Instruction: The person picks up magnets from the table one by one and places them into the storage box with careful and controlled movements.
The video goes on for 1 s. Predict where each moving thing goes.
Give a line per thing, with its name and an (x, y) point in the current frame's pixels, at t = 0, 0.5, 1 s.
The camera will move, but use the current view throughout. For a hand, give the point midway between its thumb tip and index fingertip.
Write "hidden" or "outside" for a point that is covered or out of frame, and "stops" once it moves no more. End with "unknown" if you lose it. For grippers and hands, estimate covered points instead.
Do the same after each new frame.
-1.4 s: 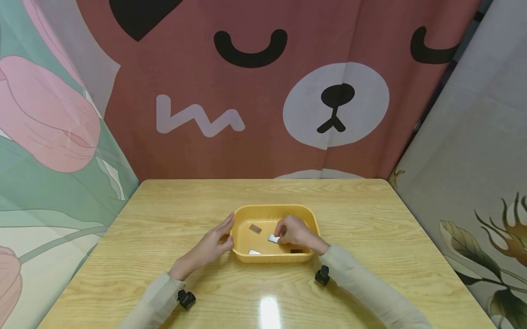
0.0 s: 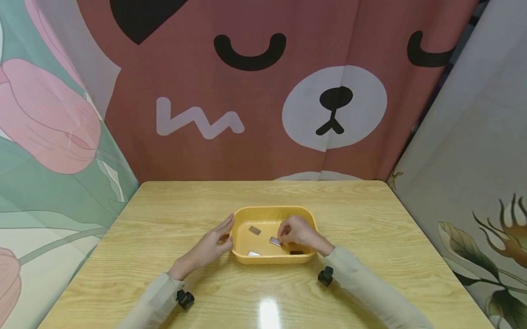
right hand: (281, 239) (288, 230) (294, 225)

